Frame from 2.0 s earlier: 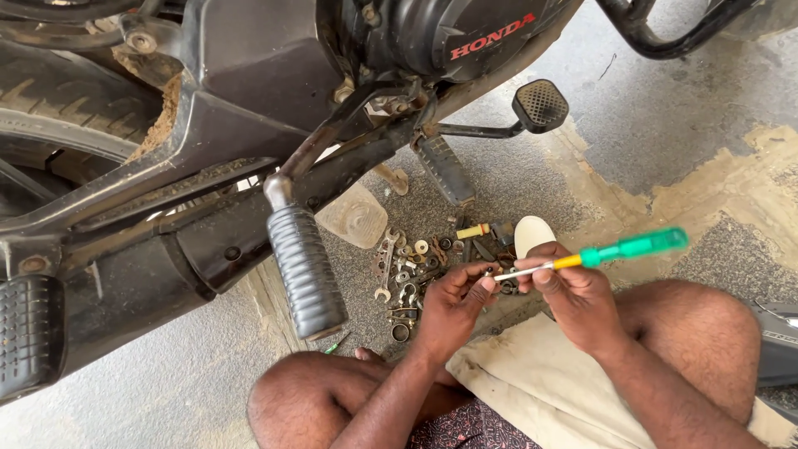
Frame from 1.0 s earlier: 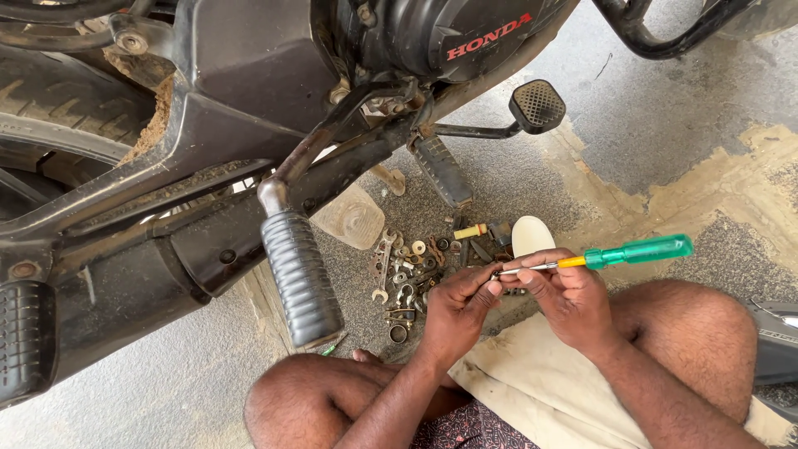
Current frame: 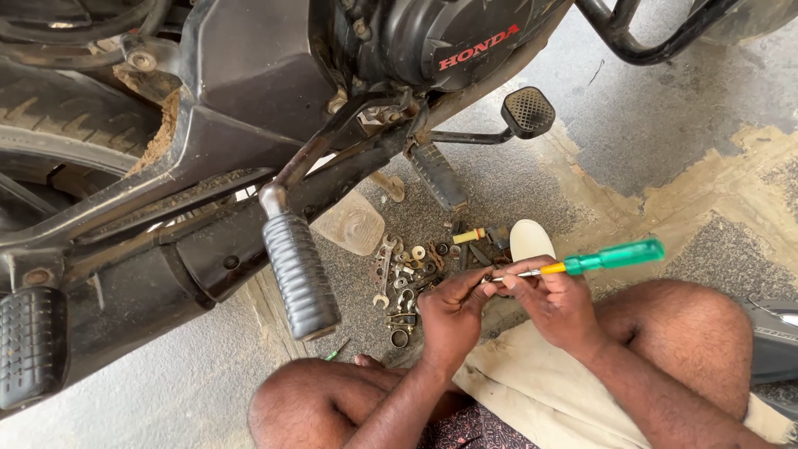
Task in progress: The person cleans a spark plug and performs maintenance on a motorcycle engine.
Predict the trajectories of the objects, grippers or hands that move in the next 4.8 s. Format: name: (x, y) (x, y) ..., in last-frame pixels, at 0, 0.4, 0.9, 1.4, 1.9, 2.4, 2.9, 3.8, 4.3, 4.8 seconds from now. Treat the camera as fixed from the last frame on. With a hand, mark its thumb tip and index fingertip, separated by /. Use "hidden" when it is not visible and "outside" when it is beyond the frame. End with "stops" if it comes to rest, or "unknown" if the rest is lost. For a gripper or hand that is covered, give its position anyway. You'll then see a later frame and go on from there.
green-handled screwdriver: (575, 266) (590, 268) (591, 273) (589, 280) (576, 299) (581, 285) (587, 283) (573, 317) stops

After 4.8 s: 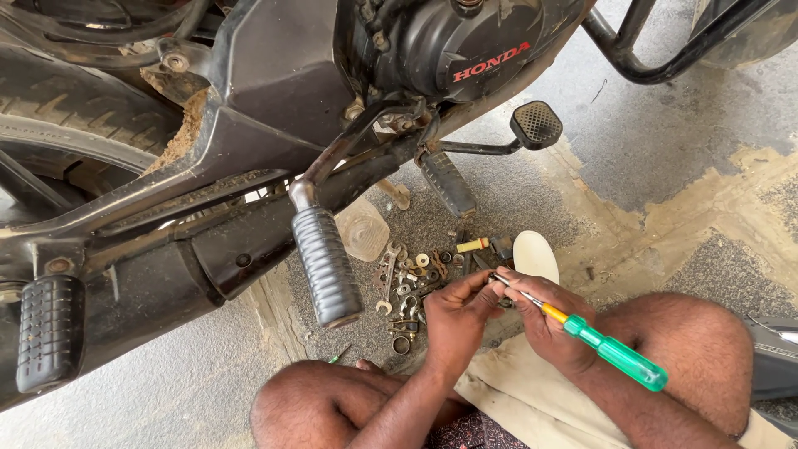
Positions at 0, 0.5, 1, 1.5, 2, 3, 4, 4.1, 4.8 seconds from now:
green-handled screwdriver: (576, 326) (574, 330) (576, 325) (571, 330) (571, 319) (583, 302) (569, 333) (568, 329) (580, 323)
spark plug: (493, 281) (491, 284) (487, 285) (486, 287) (484, 286) (489, 285) (493, 297) stops
left hand: (497, 285)/(498, 271) (497, 288)/(497, 270) (495, 288)/(489, 279) (498, 289)/(482, 288) (495, 288)/(481, 287) (492, 287)/(496, 276) (494, 285)/(501, 270) stops

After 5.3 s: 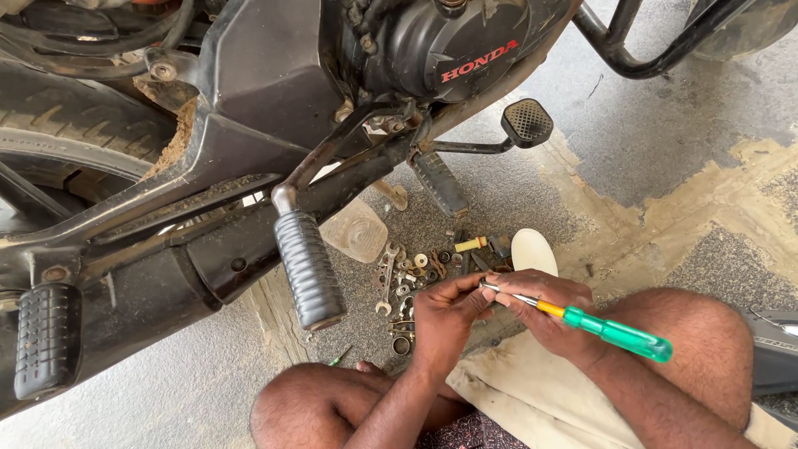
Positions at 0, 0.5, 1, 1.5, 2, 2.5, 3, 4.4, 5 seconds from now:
green-handled screwdriver: (574, 317) (571, 313) (538, 326) (561, 308) (617, 220) (605, 253) (558, 276) stops
spark plug: (483, 287) (480, 289) (480, 287) (478, 286) (454, 276) (439, 270) (463, 283) (426, 151) (430, 108)
left hand: (488, 291)/(489, 274) (490, 292)/(483, 282) (491, 291)/(481, 286) (488, 289)/(481, 282) (461, 282)/(458, 266) (445, 276)/(444, 264) (468, 287)/(469, 274) (482, 297)/(491, 282) (479, 297)/(491, 287)
right hand: (503, 298)/(500, 285) (504, 299)/(504, 285) (502, 298)/(504, 285) (503, 293)/(500, 281) (576, 245)/(585, 242) (637, 291)/(635, 287) (552, 267)/(560, 266) (444, 149)/(441, 140) (432, 131)/(443, 127)

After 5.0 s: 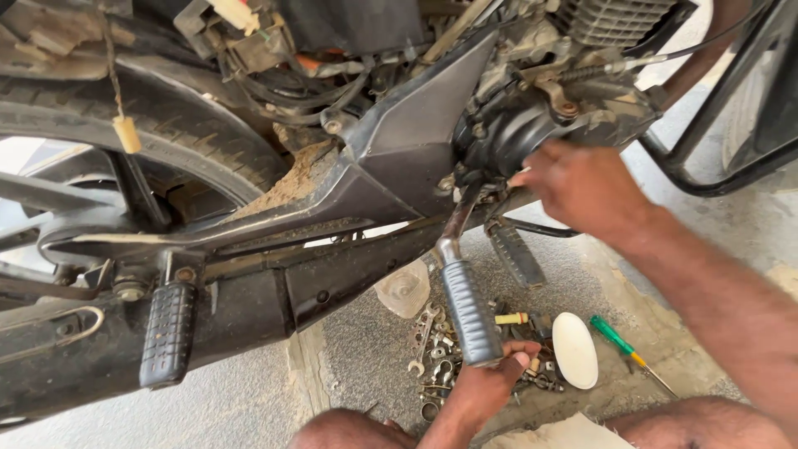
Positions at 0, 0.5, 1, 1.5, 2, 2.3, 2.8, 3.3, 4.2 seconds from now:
spark plug: (519, 178) (525, 161) (508, 177) (507, 178) (497, 162) (500, 162) (503, 166) (508, 154) (516, 331)
left hand: (525, 357)/(535, 348) (524, 359)/(535, 352) (528, 363)/(534, 356) (531, 366)/(536, 359) (505, 341)/(511, 335) (424, 315)/(421, 296) (390, 308)/(385, 300) (414, 314)/(414, 305) (515, 348)/(507, 319)
right hand: (518, 198)/(525, 196) (535, 161)/(544, 166) (525, 171)/(527, 169) (522, 170)/(522, 165) (508, 181)/(515, 169) (512, 181)/(513, 172) (514, 178)/(510, 167) (513, 173)/(519, 162) (542, 333)/(529, 342)

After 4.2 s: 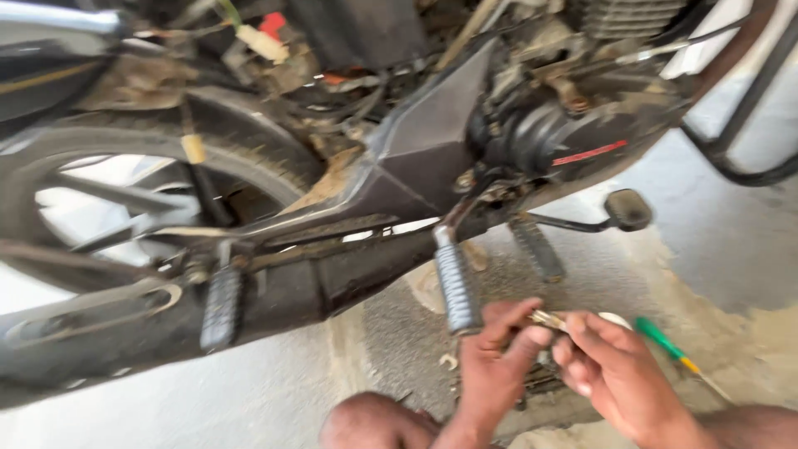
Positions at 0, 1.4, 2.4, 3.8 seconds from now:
spark plug: (551, 322) hidden hidden (543, 363)
cream cloth rag: (574, 438) (633, 445) outside (631, 442)
left hand: (545, 335)/(538, 307) (583, 398)/(569, 387) (560, 380)/(557, 395) (549, 367)/(550, 355)
right hand: (578, 324)/(565, 333) (586, 386)/(589, 380) (575, 400)/(571, 377) (600, 358)/(586, 353)

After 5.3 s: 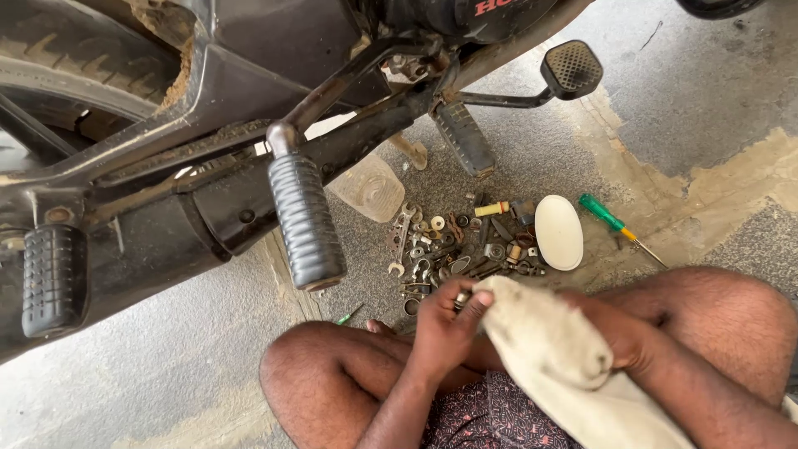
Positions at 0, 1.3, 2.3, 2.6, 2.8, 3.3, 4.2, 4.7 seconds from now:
spark plug: (463, 299) hidden hidden (488, 305) (488, 307) (486, 301) (481, 289) hidden
cream cloth rag: (574, 368) (569, 383) (565, 374) (559, 375) (563, 379) (565, 369) (565, 368) (564, 362)
left hand: (489, 298)/(485, 297) (481, 312)/(480, 300) (479, 310)/(487, 288) (494, 312)/(494, 298) (495, 317)/(496, 313) (472, 321)/(490, 280) (492, 293)/(484, 280) (482, 298)/(487, 273)
right hand: (550, 299)/(521, 284) (507, 313)/(509, 300) (510, 301)/(515, 299) (512, 314)/(507, 298) (516, 321)/(514, 307) (515, 292)/(528, 296) (510, 285)/(501, 272) (516, 301)/(497, 291)

